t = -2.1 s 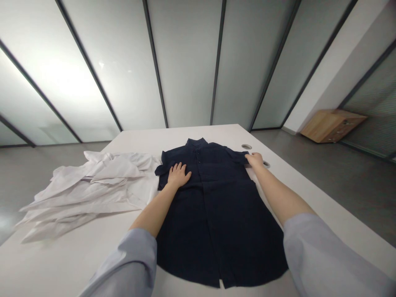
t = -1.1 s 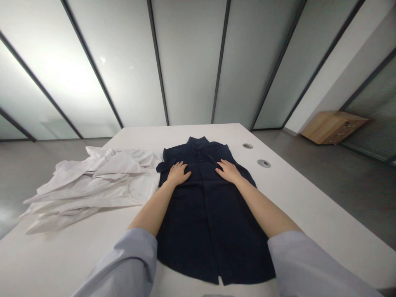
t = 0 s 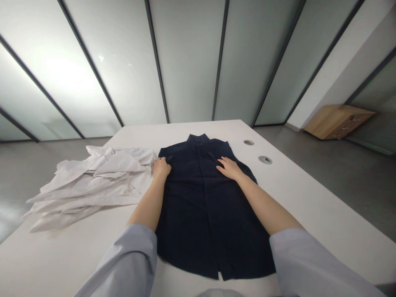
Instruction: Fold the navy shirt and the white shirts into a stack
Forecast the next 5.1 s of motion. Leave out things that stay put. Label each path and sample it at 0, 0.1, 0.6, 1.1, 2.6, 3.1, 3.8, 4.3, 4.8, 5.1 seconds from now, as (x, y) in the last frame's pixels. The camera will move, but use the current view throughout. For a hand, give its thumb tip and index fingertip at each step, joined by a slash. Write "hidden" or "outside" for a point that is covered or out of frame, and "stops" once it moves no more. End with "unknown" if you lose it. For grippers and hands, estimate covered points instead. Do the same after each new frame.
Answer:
navy shirt: (206, 198) (206, 198) (205, 197) (206, 197) (207, 198) (208, 206) (207, 213) (206, 210) (205, 208) (206, 214)
left hand: (165, 165)/(166, 160) (162, 162)/(162, 159) (153, 153)/(154, 152) (178, 154)/(179, 152) (185, 166)/(182, 162) (187, 164)/(182, 162) (188, 173)/(183, 164) (183, 155)/(182, 151) (184, 154)/(185, 151) (180, 159)/(184, 157)
right hand: (216, 167)/(217, 160) (216, 167)/(217, 160) (217, 167)/(217, 161) (217, 167)/(217, 161) (219, 163)/(222, 160) (219, 160)/(220, 162) (218, 170)/(220, 162) (218, 151)/(216, 150) (213, 151)/(210, 149) (216, 155)/(214, 155)

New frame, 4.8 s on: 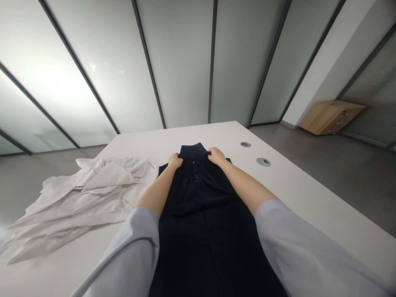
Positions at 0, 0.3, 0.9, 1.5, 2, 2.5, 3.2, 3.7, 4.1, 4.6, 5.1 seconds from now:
navy shirt: (205, 217) (206, 223) (206, 221) (208, 220) (205, 211) (204, 190) (200, 179) (200, 174) (200, 177) stops
left hand: (180, 160)/(181, 158) (177, 166)/(180, 164) (183, 169)/(178, 163) unknown
right hand: (210, 156)/(207, 153) (213, 160)/(211, 159) (205, 165)/(211, 159) (205, 164)/(208, 156) (197, 181)/(201, 169) (197, 164)/(200, 158) (201, 168)/(208, 161) (203, 163)/(207, 158) (207, 171)/(209, 165) (213, 191)/(213, 179) (218, 187)/(217, 180)

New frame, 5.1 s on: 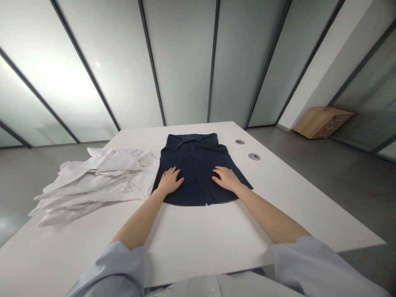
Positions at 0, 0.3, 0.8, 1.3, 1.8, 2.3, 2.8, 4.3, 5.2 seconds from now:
navy shirt: (197, 168) (197, 168) (196, 168) (197, 169) (197, 168) (197, 167) (201, 152) (197, 156) (197, 154)
left hand: (183, 178)/(180, 170) (183, 178)/(179, 170) (176, 175)/(169, 168) (170, 174)/(162, 165) (164, 166)/(164, 168) (162, 167)/(161, 169) (132, 129)/(148, 135) (187, 173)/(180, 161) (161, 165)/(159, 160)
right hand: (213, 177)/(212, 171) (213, 177)/(212, 171) (223, 171)/(227, 165) (229, 171)/(231, 162) (235, 164)/(230, 165) (234, 163)/(231, 166) (257, 120)/(245, 129) (206, 171)/(207, 161) (232, 161)/(231, 160)

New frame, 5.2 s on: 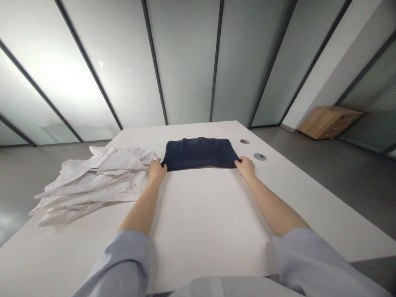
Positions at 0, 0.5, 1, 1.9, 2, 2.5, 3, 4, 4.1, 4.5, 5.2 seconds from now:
navy shirt: (200, 153) (201, 154) (200, 154) (200, 157) (200, 158) (200, 157) (200, 158) (202, 163) (202, 162) (201, 163) (204, 169)
right hand: (236, 161)/(236, 160) (239, 155)/(237, 156) (240, 157)/(240, 159) (239, 160)/(239, 163) (239, 160)/(239, 160) (217, 167)/(218, 159) (217, 168)/(218, 161) (217, 165)/(219, 158) (216, 165)/(215, 160) (213, 170)/(211, 164) (224, 163)/(228, 162)

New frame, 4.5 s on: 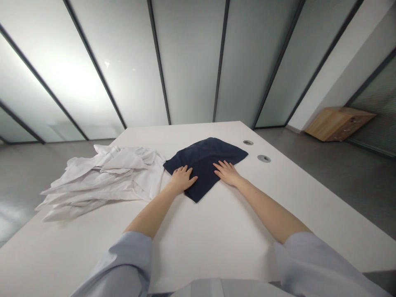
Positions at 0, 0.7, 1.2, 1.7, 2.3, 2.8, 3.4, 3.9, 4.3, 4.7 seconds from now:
navy shirt: (204, 163) (206, 169) (206, 175) (205, 175) (204, 176) (204, 177) (203, 174) (205, 159) (203, 127) (199, 161)
left hand: (197, 176)/(192, 169) (195, 177)/(193, 166) (186, 168)/(184, 170) (183, 170)/(180, 165) (182, 165)/(173, 155) (178, 161)/(180, 156) (181, 167)/(181, 163) (183, 147)/(181, 144) (178, 137)/(178, 130) (178, 176)/(181, 169)
right hand: (215, 171)/(214, 164) (227, 164)/(231, 163) (225, 164)/(227, 159) (225, 166)/(221, 161) (226, 164)/(221, 160) (225, 164)/(221, 159) (227, 161)/(222, 159) (231, 139)/(227, 137) (231, 132)/(227, 129) (227, 174)/(221, 172)

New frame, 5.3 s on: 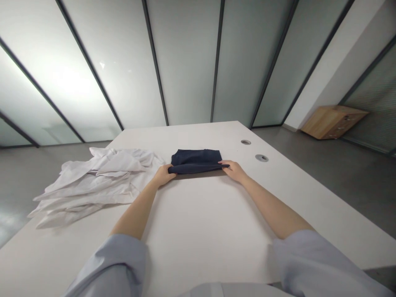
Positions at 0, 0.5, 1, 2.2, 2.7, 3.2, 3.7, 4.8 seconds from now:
navy shirt: (197, 163) (197, 163) (197, 166) (197, 169) (198, 169) (196, 167) (234, 152) (263, 153)
left hand: (174, 174)/(175, 172) (176, 173)/(177, 169) (170, 162)/(172, 161) (185, 175)/(182, 163) (172, 169)/(170, 160) (172, 170)/(171, 163) (171, 170)/(170, 163) (174, 171)/(175, 168)
right hand: (223, 168)/(217, 167) (220, 170)/(215, 169) (222, 162)/(219, 164) (212, 172)/(210, 165) (214, 169)/(215, 167) (205, 182)/(200, 172) (237, 162)/(237, 157) (253, 158)/(252, 155)

